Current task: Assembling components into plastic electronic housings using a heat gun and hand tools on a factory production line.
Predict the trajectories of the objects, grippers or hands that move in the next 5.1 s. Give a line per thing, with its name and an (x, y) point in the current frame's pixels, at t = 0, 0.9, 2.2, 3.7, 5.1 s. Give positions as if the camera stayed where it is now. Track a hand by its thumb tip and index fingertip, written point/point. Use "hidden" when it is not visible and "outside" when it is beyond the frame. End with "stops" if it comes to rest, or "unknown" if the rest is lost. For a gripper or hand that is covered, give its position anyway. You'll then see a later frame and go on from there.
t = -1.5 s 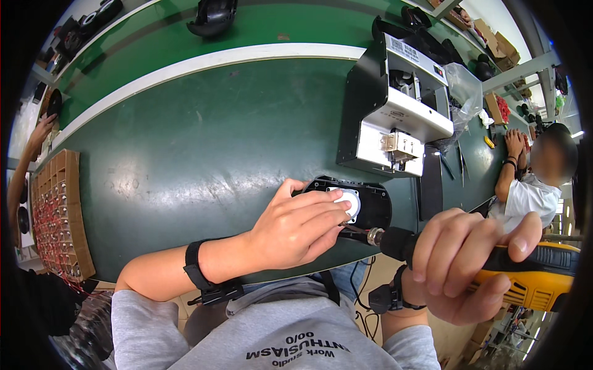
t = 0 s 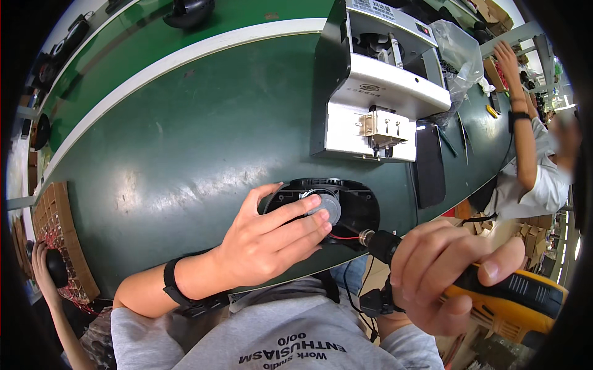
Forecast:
yellow electric screwdriver: (482, 289) (500, 296) (547, 311) (528, 303) (474, 271)
black housing with speaker: (326, 211) (325, 212) (324, 198) (323, 209) (330, 214)
left hand: (312, 247)/(323, 227) (320, 245)/(329, 229) (343, 193)/(339, 190) (314, 245)/(328, 226) (316, 242)/(325, 233)
right hand: (464, 322)/(496, 262) (485, 311)/(513, 263) (540, 318)/(556, 250) (510, 304)/(534, 240) (450, 294)/(478, 236)

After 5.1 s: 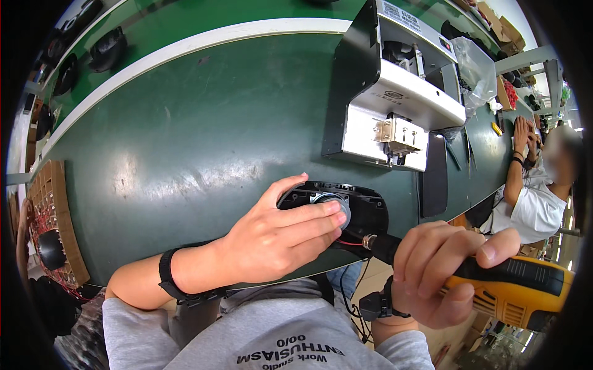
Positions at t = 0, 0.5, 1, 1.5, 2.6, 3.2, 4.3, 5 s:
yellow electric screwdriver: (482, 277) (472, 297) (479, 296) (556, 183) (519, 160) (507, 147) hidden hidden
black housing with speaker: (335, 216) (337, 219) (339, 210) (302, 183) outside stops
black housing with speaker: (65, 74) (65, 74) (65, 74) (65, 74) (65, 74) (92, 52) (229, 140) (218, 179)
empty black housing: hidden hidden hidden hidden hidden (409, 226) (397, 220) (241, 261)
left hand: (320, 243)/(331, 235) (320, 244)/(332, 235) (320, 242)/(337, 227) (283, 214)/(287, 211) (159, 2)/outside (99, 56)/(83, 63) (227, 184)/(202, 118) (234, 279)/(209, 204)
right hand: (460, 299)/(487, 246) (445, 311)/(474, 266) (393, 296)/(440, 251) (470, 200)/(488, 144) (355, 186)/(337, 194) (329, 186)/(319, 201) (360, 263)/(364, 253) (285, 311)/(259, 318)

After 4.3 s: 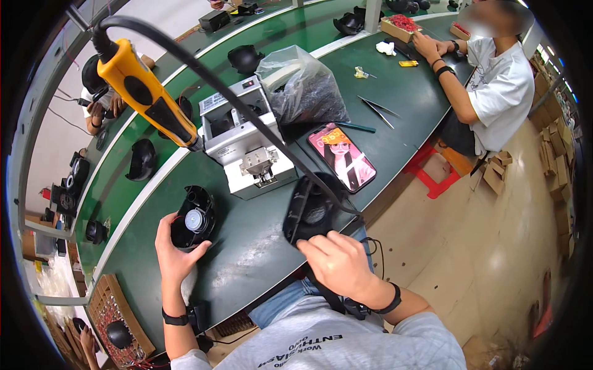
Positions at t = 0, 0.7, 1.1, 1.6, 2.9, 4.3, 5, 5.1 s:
black housing with speaker: (194, 218) (182, 235) (182, 235) (182, 235) (217, 254) (210, 245) stops
empty black housing: (315, 209) (214, 273) (121, 299) (103, 299) (99, 303) stops
left hand: (206, 243)/(177, 214) (211, 286)/(192, 253) (120, 302)/(119, 297) (98, 298)/(98, 305) (239, 280)/(200, 215) (265, 263)/(237, 222) stops
right hand: (311, 255)/(304, 245) (260, 307)/(237, 311) (262, 252)/(248, 243) (263, 255)/(255, 245) (269, 233)/(264, 219) (256, 240)/(262, 227) stops

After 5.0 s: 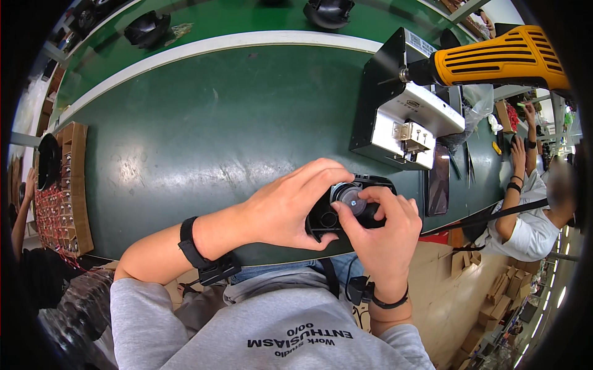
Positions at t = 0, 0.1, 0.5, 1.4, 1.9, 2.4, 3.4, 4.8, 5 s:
yellow electric screwdriver: (491, 61) (491, 61) (491, 61) (511, 188) (484, 238) (484, 239) (481, 248) (530, 160) (529, 161)
black housing with speaker: (348, 204) (349, 204) (349, 202) (359, 204) (357, 200) stops
left hand: (329, 232)/(351, 177) (329, 232)/(351, 178) (326, 236)/(351, 203) (328, 231)/(345, 208) (327, 231)/(345, 210) stops
right hand: (341, 206)/(364, 199) (341, 206)/(364, 200) (346, 211)/(364, 198) (567, 191)/(552, 123) (442, 216)/(459, 191) (431, 216)/(453, 193) (427, 221)/(448, 198) (513, 119)/(513, 109) (511, 122)/(511, 112)

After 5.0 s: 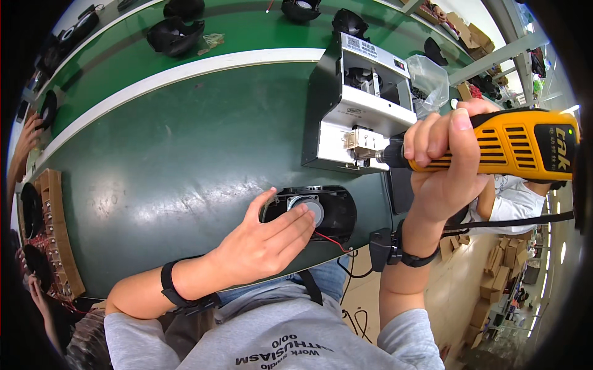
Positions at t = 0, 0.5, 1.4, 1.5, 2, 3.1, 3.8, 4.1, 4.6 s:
yellow electric screwdriver: (491, 144) (484, 198) (393, 215) (399, 216) (390, 216) (364, 201) (501, 146) (493, 151) (459, 233)
left hand: (295, 241)/(305, 227) (300, 240)/(311, 227) (307, 246)/(312, 232) (307, 245)/(312, 231) (307, 246)/(312, 231) (301, 252)/(309, 229) (292, 232)/(303, 219) (290, 232)/(303, 217) (289, 240)/(306, 220)
right hand: (461, 110)/(461, 98) (508, 184)/(507, 132) (379, 215)/(389, 166) (381, 217)/(403, 161) (382, 214)/(390, 163) (317, 205)/(347, 172) (468, 110)/(472, 89) (454, 114)/(459, 100) (430, 244)/(455, 195)

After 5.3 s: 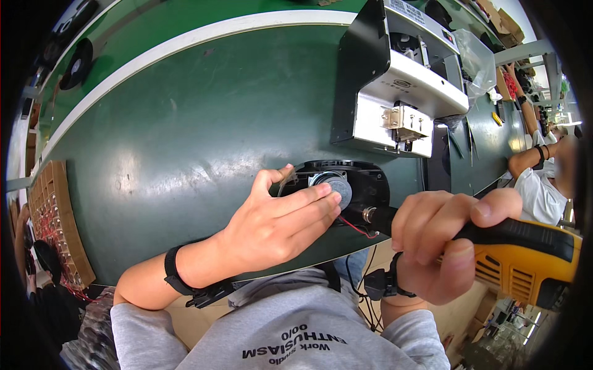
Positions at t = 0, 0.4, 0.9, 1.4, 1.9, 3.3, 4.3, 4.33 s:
yellow electric screwdriver: (491, 250) (503, 261) (496, 248) (511, 255) (514, 322) (507, 324) (502, 287) (501, 286)
black housing with speaker: (335, 192) (335, 193) (335, 192) (334, 193) (335, 194) (337, 197) (339, 203) (341, 203)
left hand: (314, 225)/(329, 213) (314, 223)/(330, 212) (314, 226)/(330, 211) (318, 232)/(329, 210) (325, 227)/(334, 215) (322, 221)/(334, 212) (318, 236)/(336, 223) (318, 235)/(336, 223)
right hand: (462, 247)/(485, 194) (490, 269)/(520, 218) (454, 239)/(473, 187) (493, 245)/(509, 188) (501, 345)/(541, 281) (502, 345)/(542, 289) (480, 309)/(518, 252) (476, 305)/(513, 250)

